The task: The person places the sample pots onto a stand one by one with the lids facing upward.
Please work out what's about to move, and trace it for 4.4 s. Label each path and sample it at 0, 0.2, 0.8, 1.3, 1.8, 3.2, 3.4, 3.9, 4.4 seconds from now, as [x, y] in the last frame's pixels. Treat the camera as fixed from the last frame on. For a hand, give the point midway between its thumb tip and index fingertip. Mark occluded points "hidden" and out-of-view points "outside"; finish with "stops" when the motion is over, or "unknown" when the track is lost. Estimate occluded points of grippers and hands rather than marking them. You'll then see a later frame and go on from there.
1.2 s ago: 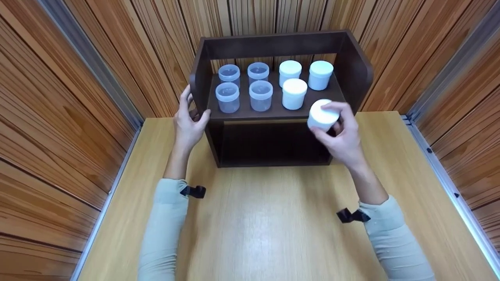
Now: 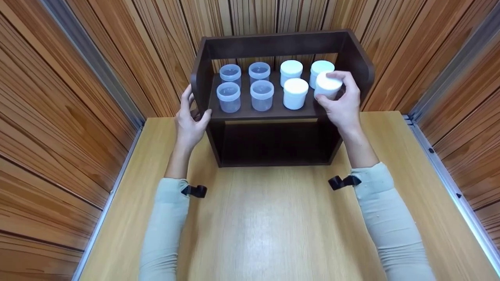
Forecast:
left hand: [205, 98] [205, 98] [205, 98] [205, 98] [205, 98] [205, 98] [205, 99] [205, 110] [202, 131]
right hand: [325, 86] [326, 87] [326, 89] [325, 91] [324, 91] [333, 98] [335, 103] [333, 125] [334, 139]

